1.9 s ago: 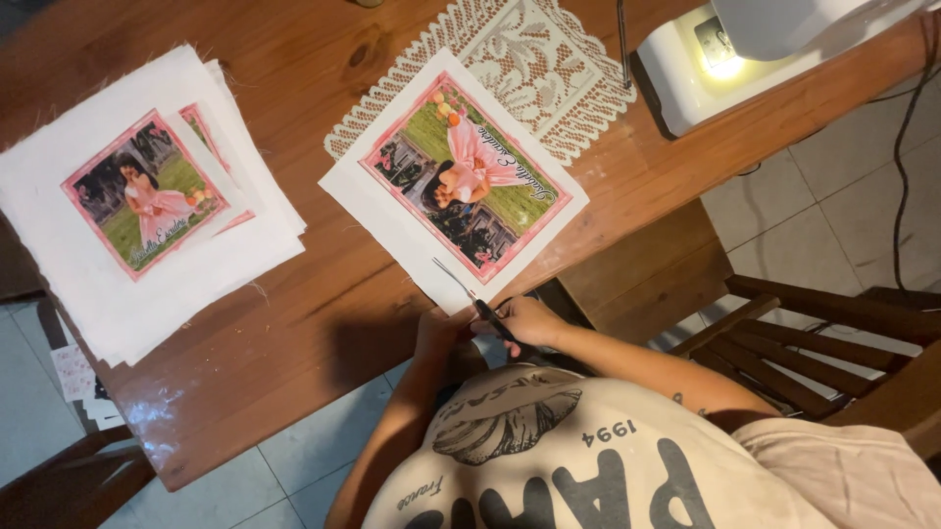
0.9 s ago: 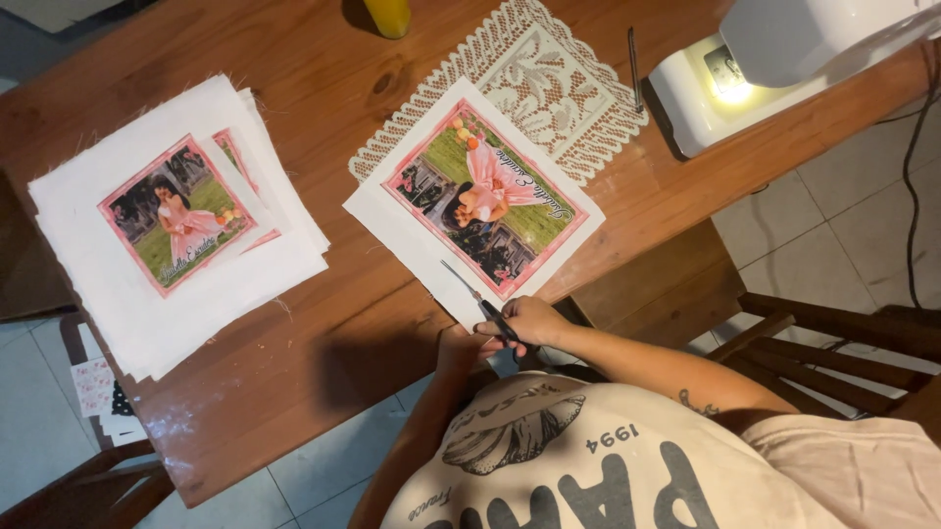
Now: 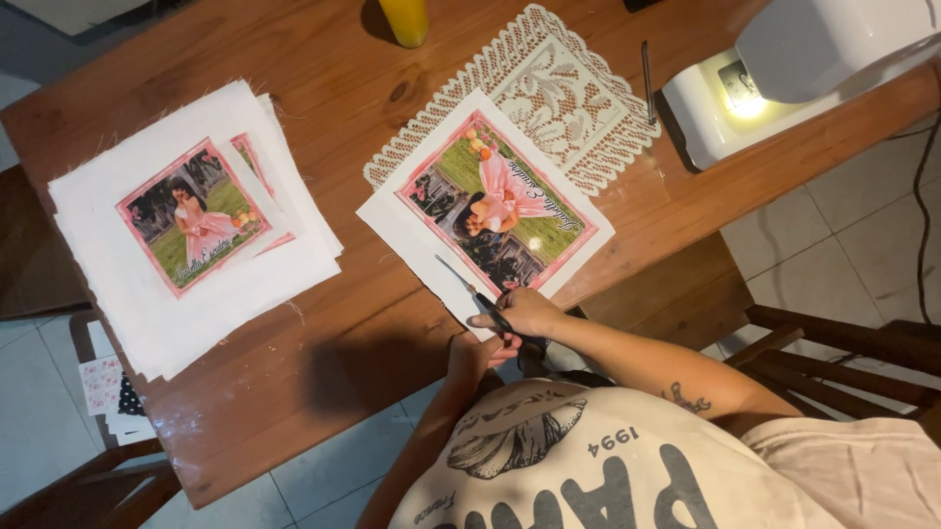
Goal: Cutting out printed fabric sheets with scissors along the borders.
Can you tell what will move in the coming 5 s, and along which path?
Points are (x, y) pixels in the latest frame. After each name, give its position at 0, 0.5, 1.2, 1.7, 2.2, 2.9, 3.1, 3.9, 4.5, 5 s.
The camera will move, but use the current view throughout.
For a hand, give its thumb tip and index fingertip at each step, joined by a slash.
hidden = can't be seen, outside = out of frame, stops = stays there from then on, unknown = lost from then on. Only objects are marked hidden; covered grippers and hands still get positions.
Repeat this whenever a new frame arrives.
black-handled scissors: (479, 298) (472, 290) (457, 279) (451, 276) (441, 271) (426, 261) (427, 261) (412, 254) (398, 244) (394, 240)
left hand: (509, 335)/(503, 339) (512, 334)/(508, 337) (510, 340)/(505, 340) (510, 342)/(507, 341) (510, 343)/(510, 346) (512, 345)/(516, 350) stops
right hand: (472, 324)/(498, 331) (470, 313)/(489, 321) (450, 303)/(474, 312) (444, 301)/(468, 308) (439, 290)/(457, 302) (426, 284)/(443, 293) (427, 283)/(443, 293) (417, 273)/(429, 283) (406, 260)/(420, 276) (406, 253)/(415, 268)

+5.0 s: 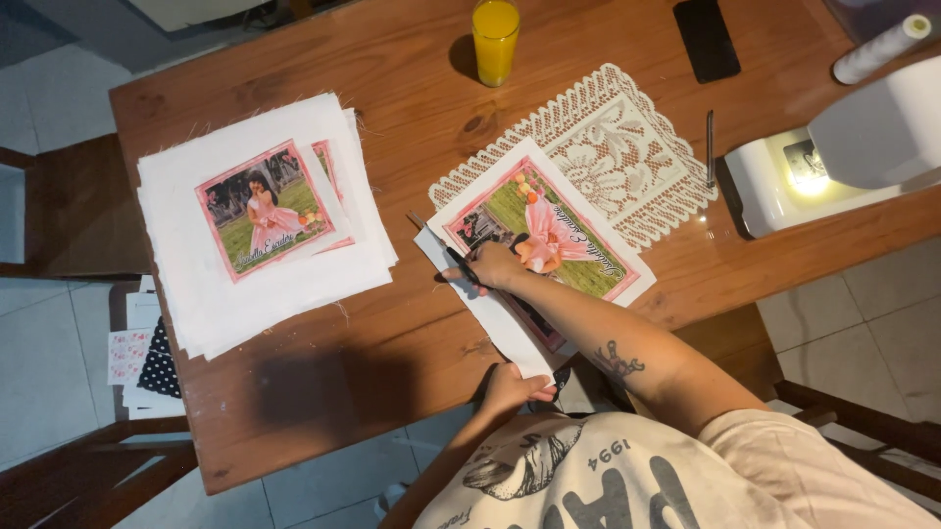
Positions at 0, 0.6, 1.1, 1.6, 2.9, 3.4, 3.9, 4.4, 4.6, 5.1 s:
black-handled scissors: (451, 254) (580, 256) (671, 286) (663, 328) (594, 343) stops
fabric sheet with pink-framed photo print: (538, 248) (544, 248) (544, 248) (553, 267) (538, 300) (538, 301) (535, 307) (535, 311) stops
white fabric strip: (487, 312) (453, 409) hidden hidden hidden hidden hidden hidden hidden hidden
left hand: (546, 379)/(549, 387) (407, 494)/(403, 513) (503, 392)/(498, 361) (560, 370)/(571, 360) (567, 355)/(569, 340) (565, 356)/(566, 336) (558, 353)/(555, 341) (561, 362)/(556, 350) (571, 363)/(568, 350) (573, 362)/(569, 350)
right hand: (460, 269)/(466, 284) (586, 274)/(584, 262) (674, 308)/(685, 300) (667, 357)/(679, 354) (623, 376)/(640, 355) (621, 372)/(650, 353) (622, 374)/(650, 356) (626, 375)/(655, 354) (626, 376)/(653, 359) (625, 383)/(650, 356)

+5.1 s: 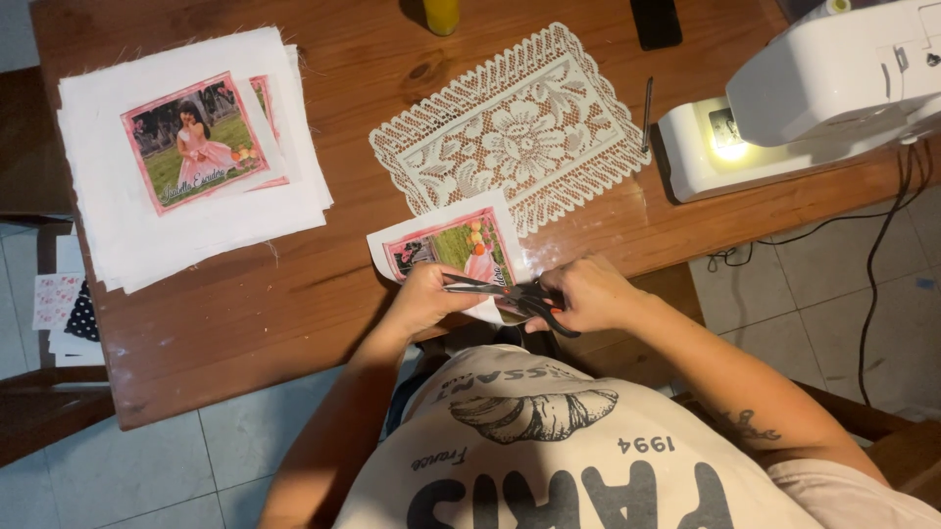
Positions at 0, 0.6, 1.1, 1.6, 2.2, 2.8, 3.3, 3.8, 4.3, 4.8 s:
black-handled scissors: (510, 291) (531, 263) (600, 229) (614, 254) (521, 278) (519, 287) (530, 295) stops
fabric sheet with pink-framed photo print: (450, 257) (451, 256) (501, 263) (494, 264) (469, 316) (460, 321) (453, 325) (459, 330) (466, 335) (478, 336)
left hand: (484, 303)/(481, 292) (489, 289)/(487, 279) (443, 296)/(439, 280) (429, 244)/(425, 230) (484, 288)/(491, 276) (475, 298)/(486, 284) (467, 311)/(478, 294) (476, 316)/(481, 304) (480, 320)/(481, 312) (489, 324)/(486, 318)
right hand: (534, 327)/(562, 305) (528, 306)/(556, 291) (568, 258)/(586, 259) (594, 271)/(612, 277) (530, 329)/(560, 293) (534, 330)/(571, 304) (543, 335)/(583, 312) (551, 341)/(590, 313) (557, 330)/(601, 310) (569, 333)/(596, 304)

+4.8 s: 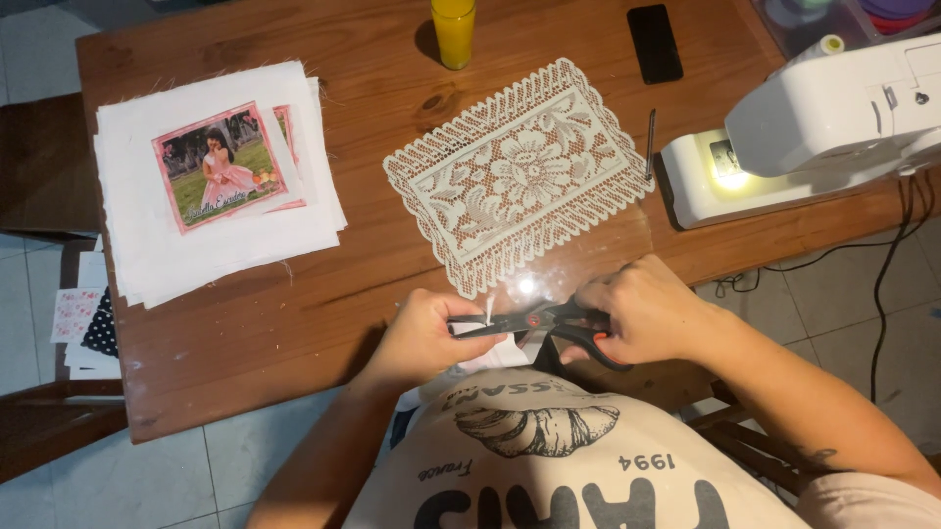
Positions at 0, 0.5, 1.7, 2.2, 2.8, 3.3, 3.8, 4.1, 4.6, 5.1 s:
black-handled scissors: (535, 320) (559, 308) (607, 332) (588, 336) (613, 335) (569, 336) (578, 322) (586, 269) (721, 228) (612, 309)
fabric sheet with pink-framed photo print: (485, 354) (492, 347) (519, 362) (525, 369) (518, 362) (533, 378) (536, 356) (512, 327) (536, 295) (489, 342)
left hand: (495, 341)/(493, 336) (508, 341)/(501, 334) (510, 371)/(522, 320) (519, 378)/(538, 323) (513, 374)/(523, 321) (531, 391)/(547, 327) (533, 371)/(538, 302) (506, 366)/(502, 279) (429, 316)/(433, 309) (473, 321)/(476, 308)
right hand: (574, 352)/(600, 324) (564, 362)/(598, 330) (641, 377)/(657, 350) (625, 380)/(642, 349) (646, 379)/(662, 353) (607, 379)/(624, 345) (583, 378)/(590, 340) (549, 321)/(578, 314) (639, 281)/(654, 277) (595, 359)/(618, 327)

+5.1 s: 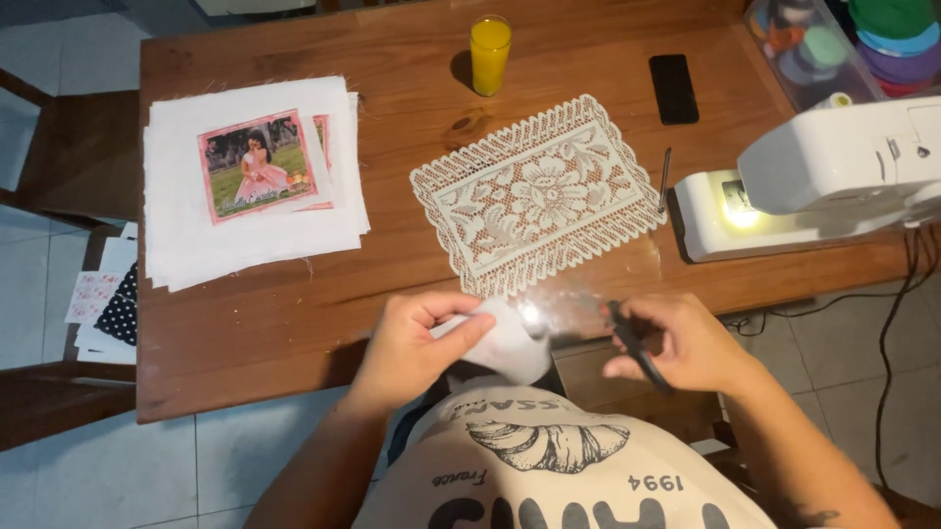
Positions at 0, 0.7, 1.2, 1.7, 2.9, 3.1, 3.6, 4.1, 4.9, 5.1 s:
black-handled scissors: (620, 326) (564, 337) (559, 333) (563, 336) (571, 339) (572, 342) (583, 328) (575, 341) (579, 333) (594, 316)
fabric sheet with pink-framed photo print: (503, 342) (509, 360) (507, 354) (506, 359) (521, 377) (524, 380) (522, 363) (515, 359) stops
left hand: (489, 320)/(492, 309) (505, 335)/(510, 329) (504, 338)/(512, 329) (507, 341)/(516, 328) (518, 361)/(520, 356) (528, 360)/(525, 356) (520, 348)/(525, 344) (506, 345)/(514, 336) (513, 334)/(519, 330) (516, 336)/(521, 330)
right hand: (601, 372)/(625, 344) (577, 407)/(604, 356) (573, 395)/(605, 354) (582, 386)/(623, 356) (601, 378)/(651, 348) (603, 382)/(649, 344) (602, 395)/(629, 352) (597, 413)/(628, 360) (600, 380)/(657, 351) (609, 379)/(649, 353)

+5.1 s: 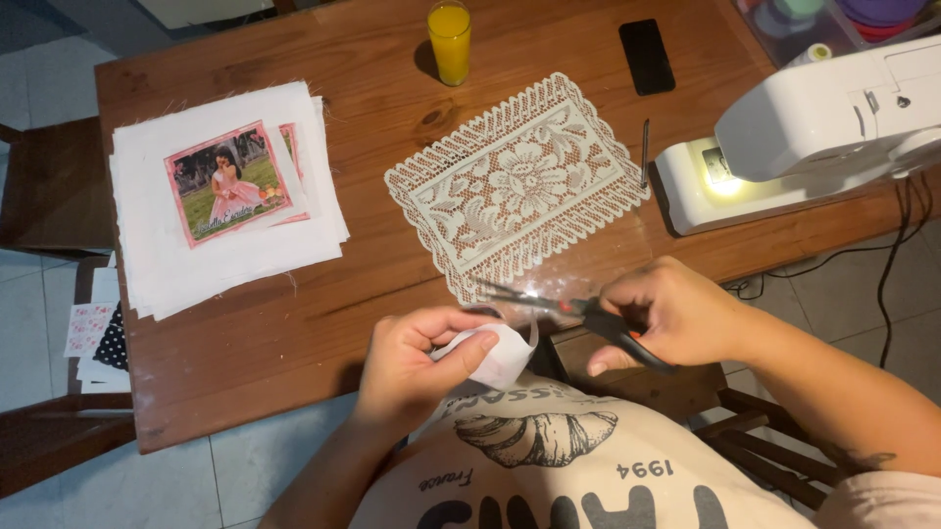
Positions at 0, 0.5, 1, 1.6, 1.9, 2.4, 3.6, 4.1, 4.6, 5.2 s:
black-handled scissors: (573, 309) (591, 270) (834, 170) (633, 312) (570, 330) (563, 332) (560, 336) (566, 334) (568, 337) (566, 342)
fabric sheet with pink-framed photo print: (493, 357) (514, 340) (554, 293) (485, 350) (500, 375) (502, 377) (506, 372) (498, 375) (504, 382) (516, 387)
left hand: (492, 339)/(498, 331) (503, 363)/(498, 311) (440, 324)/(439, 319) (494, 324)/(505, 314) (523, 347)/(522, 360) (517, 352)/(523, 358) (497, 357)/(505, 345) (496, 352)/(506, 343) (506, 367)/(505, 358) (528, 372)/(516, 371)
right hand: (593, 372)/(632, 341) (569, 324)/(585, 319) (732, 226)/(750, 233) (616, 370)/(633, 324) (586, 396)/(613, 339) (583, 387)/(621, 340) (582, 398)/(620, 354) (587, 380)/(634, 350) (594, 377)/(646, 345) (602, 383)/(632, 337)

